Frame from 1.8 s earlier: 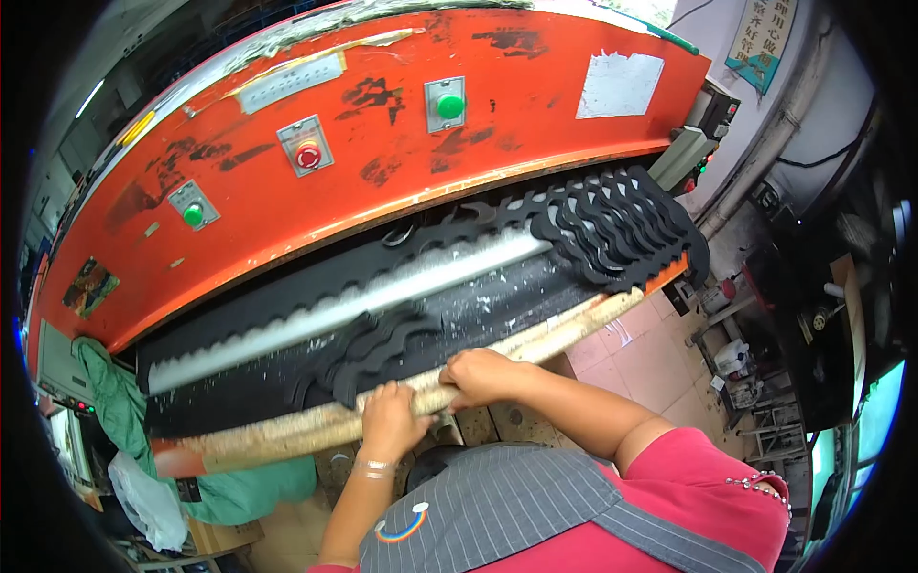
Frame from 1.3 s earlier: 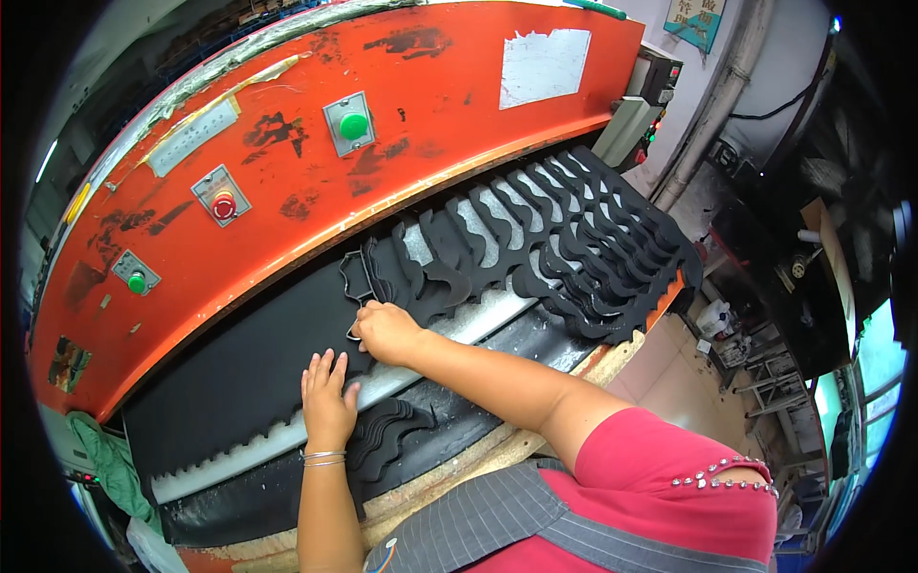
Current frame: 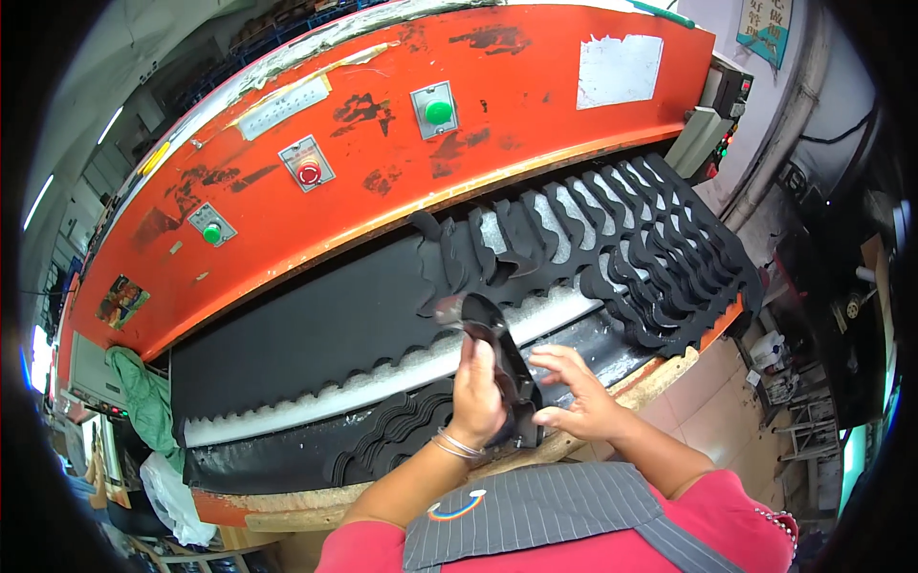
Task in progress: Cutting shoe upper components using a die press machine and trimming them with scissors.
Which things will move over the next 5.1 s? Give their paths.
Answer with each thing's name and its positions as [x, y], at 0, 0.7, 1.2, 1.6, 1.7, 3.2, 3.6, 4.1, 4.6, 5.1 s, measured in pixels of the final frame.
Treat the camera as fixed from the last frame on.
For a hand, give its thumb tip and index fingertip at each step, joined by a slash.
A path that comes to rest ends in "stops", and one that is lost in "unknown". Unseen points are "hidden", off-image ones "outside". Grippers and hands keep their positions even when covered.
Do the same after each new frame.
curved steel cutting die: [502, 358] [490, 401] [448, 319] [389, 293] [393, 281] [393, 287] hidden hidden hidden hidden
sliding press table with wooden edge: [438, 365] [438, 365] [438, 365] [438, 365] [438, 365] [438, 365] [438, 365] [438, 365] [419, 382] [416, 369]
stack of wavy black cut pieces: [506, 361] [486, 389] [383, 428] [400, 422] stops
left hand: [476, 343]/[494, 324] [490, 418]/[457, 380] [392, 441]/[358, 413] [409, 336]/[386, 315] [410, 326]/[389, 307] [395, 318]/[373, 293] [209, 364]/[215, 357] [265, 403]/[265, 417] [428, 501]/[412, 480] [428, 487]/[415, 472]
right hand: [533, 420]/[534, 368] [530, 432]/[504, 412] [462, 359]/[478, 348] [391, 266]/[397, 252] [413, 252]/[409, 237] [430, 250]/[420, 230] [438, 134]/[463, 90] [405, 267]/[403, 235] [458, 491]/[450, 469] [466, 479]/[458, 456]

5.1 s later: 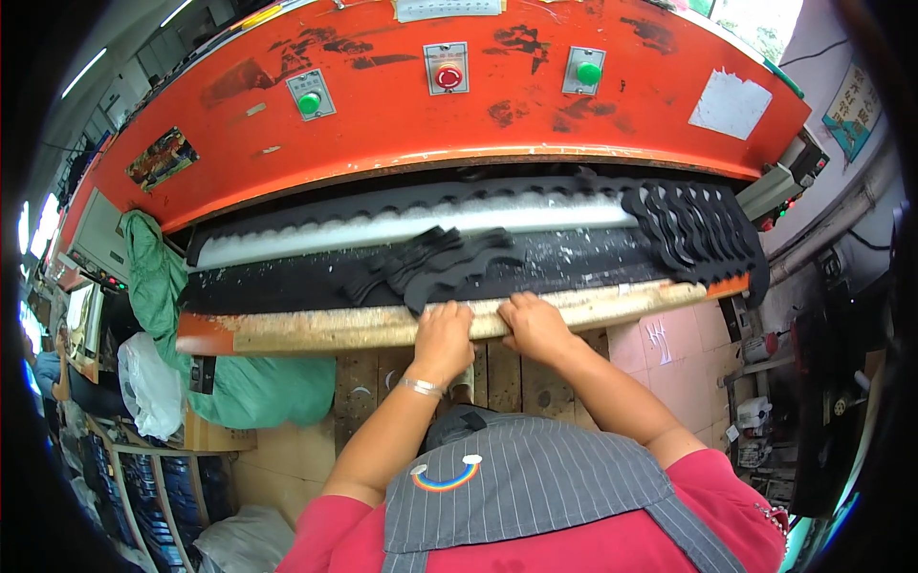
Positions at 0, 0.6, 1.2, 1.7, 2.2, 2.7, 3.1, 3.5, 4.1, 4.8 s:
curved steel cutting die: hidden [482, 179] [538, 137] [550, 241] [557, 287] [547, 227] [465, 188] [459, 174] [461, 168] hidden
stack of wavy black cut pieces: hidden [483, 172] [541, 138] [553, 245] [543, 277] [393, 245] [386, 304] [360, 278] stops
left hand: [473, 342]/[468, 321] [461, 220]/[458, 202] [463, 215]/[460, 198] [533, 219]/[550, 221] [577, 307]/[550, 269] [416, 278]/[388, 246] [426, 298]/[404, 272] [459, 216]/[442, 200] [459, 209]/[446, 192] [399, 191]/[390, 192]
right hand: [508, 342]/[509, 316] [474, 220]/[476, 210] [553, 136]/[553, 142] [571, 319]/[573, 269] [558, 328]/[543, 297] [533, 270]/[532, 254] [467, 204]/[476, 208] [469, 204]/[470, 173] [472, 198]/[469, 168] [610, 53]/[639, 36]

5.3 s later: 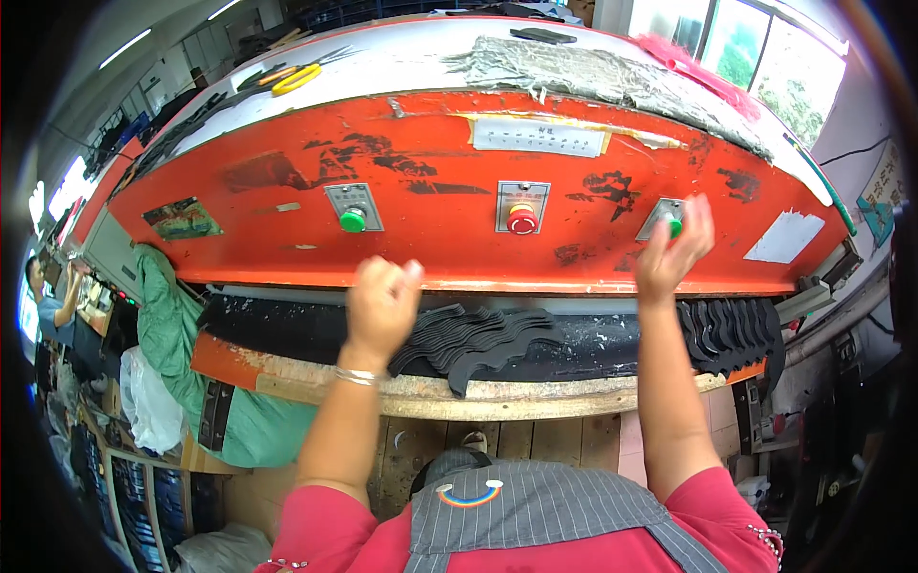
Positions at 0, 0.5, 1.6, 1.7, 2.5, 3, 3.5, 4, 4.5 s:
curved steel cutting die: hidden hidden [504, 284] [507, 281] [592, 338] [623, 363] [611, 389] [608, 434] [621, 408]
stack of wavy black cut pieces: hidden hidden [506, 272] [506, 272] [589, 334] [610, 363] [590, 384] [585, 403] [439, 367]
single wavy black fabric piece: hidden hidden hidden hidden [513, 264] [480, 287] [503, 245] stops
left hand: [422, 275]/[405, 296] [506, 453]/[507, 430] [481, 342]/[472, 318] [478, 343]/[469, 318] [526, 283]/[521, 256] [515, 290]/[515, 299] [577, 374]/[565, 349] [602, 417]/[601, 391] [456, 378]/[436, 353]
right hand: [656, 226]/[679, 205] [525, 453]/[537, 430] [487, 315]/[491, 309] [485, 318]/[491, 314] [627, 358]/[626, 362] [607, 396]/[625, 369] [589, 423]/[597, 374] [578, 455]/[571, 431] [626, 425]/[621, 410]

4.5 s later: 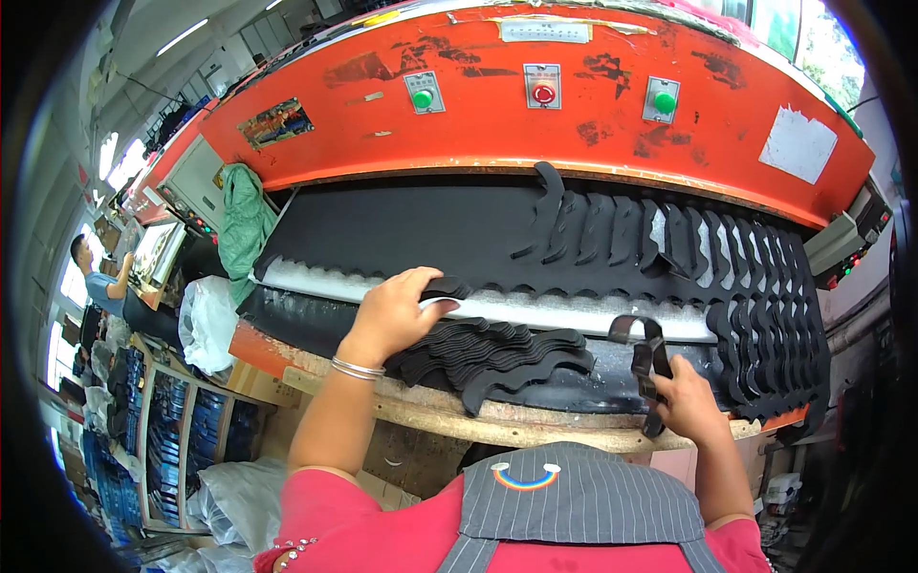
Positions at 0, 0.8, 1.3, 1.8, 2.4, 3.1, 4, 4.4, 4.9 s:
curved steel cutting die: [648, 365] [615, 373] stops
yellow-handled scissors: [384, 17] [384, 17] [386, 7] outside [660, 291] [731, 354] [708, 237] [687, 212] [667, 210]
stack of wavy black cut pieces: [438, 292] [413, 298] hidden hidden hidden hidden hidden hidden hidden
curved black fabric cutout: hidden hidden hidden hidden [661, 234] [661, 234] [646, 190] [664, 209] [648, 183]
left hand: [453, 306]/[436, 276] [480, 222]/[478, 212] outside outside [601, 223]/[616, 237] [707, 276]/[708, 286] [659, 201]/[644, 213] [653, 227]/[651, 212] [660, 208]/[657, 200]
right hand: [656, 402]/[652, 382] [614, 246]/[617, 219] [604, 277]/[615, 253] [601, 324]/[610, 294] [699, 301]/[657, 262] [768, 318]/[752, 292] [722, 236]/[729, 208] [704, 202]/[698, 178] [686, 195]/[676, 177]

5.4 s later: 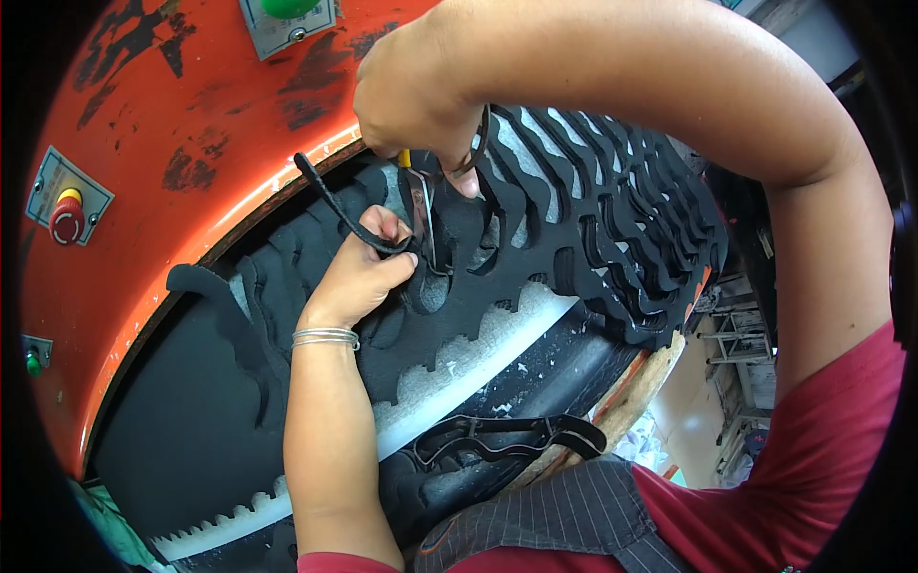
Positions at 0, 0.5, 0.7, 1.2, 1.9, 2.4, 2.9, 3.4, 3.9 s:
yellow-handled scissors: [419, 186] [434, 222] [472, 175] [444, 301] [590, 295] [583, 281] [567, 359] [551, 369] [545, 381]
curved black fabric cutout: [361, 229] [321, 226] [307, 224] [337, 236] [491, 211] [440, 246] [337, 290] [383, 240] [344, 224]
left hand: [415, 260]/[394, 237] [396, 241]/[376, 222] [378, 212]/[373, 210] [349, 249]/[333, 239] [515, 224]/[428, 212] [470, 271]/[415, 269] [304, 286]/[325, 291] [385, 256]/[362, 279] [363, 268]/[357, 296]
right hand: [469, 185]/[421, 140] [482, 218]/[451, 181] [505, 206]/[518, 158] [432, 319]/[447, 300] [598, 337]/[597, 315] [587, 333]/[580, 322] [591, 363]/[546, 402] [562, 363]/[536, 415] [552, 301]/[524, 431]

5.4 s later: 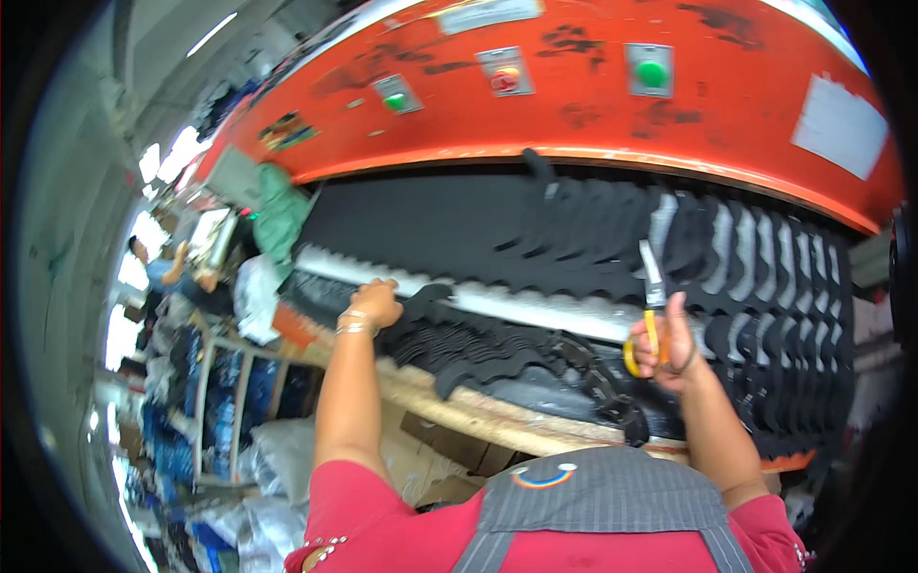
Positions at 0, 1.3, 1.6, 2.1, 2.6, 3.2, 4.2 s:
yellow-handled scissors: [653, 308] [723, 336] [707, 285] [702, 282] [696, 284] [710, 275] [688, 261]
curved black fabric cutout: [416, 304] [385, 301] stops
layered bunch of black fabric cutouts: [686, 236] [682, 184] [670, 189] [660, 190] [652, 188] [660, 188] [664, 183]
left hand: [391, 302]/[389, 287] [676, 213]/[669, 203] [657, 199]/[649, 202] [650, 197]/[652, 203] [643, 199]/[645, 204] [646, 194]/[648, 200] [648, 193]/[645, 196]
right hand: [684, 293]/[637, 331] [743, 333]/[693, 352] [722, 278]/[677, 314] [702, 259]/[684, 307] [698, 263]/[682, 318] [712, 255]/[701, 317] [688, 252]/[681, 302]

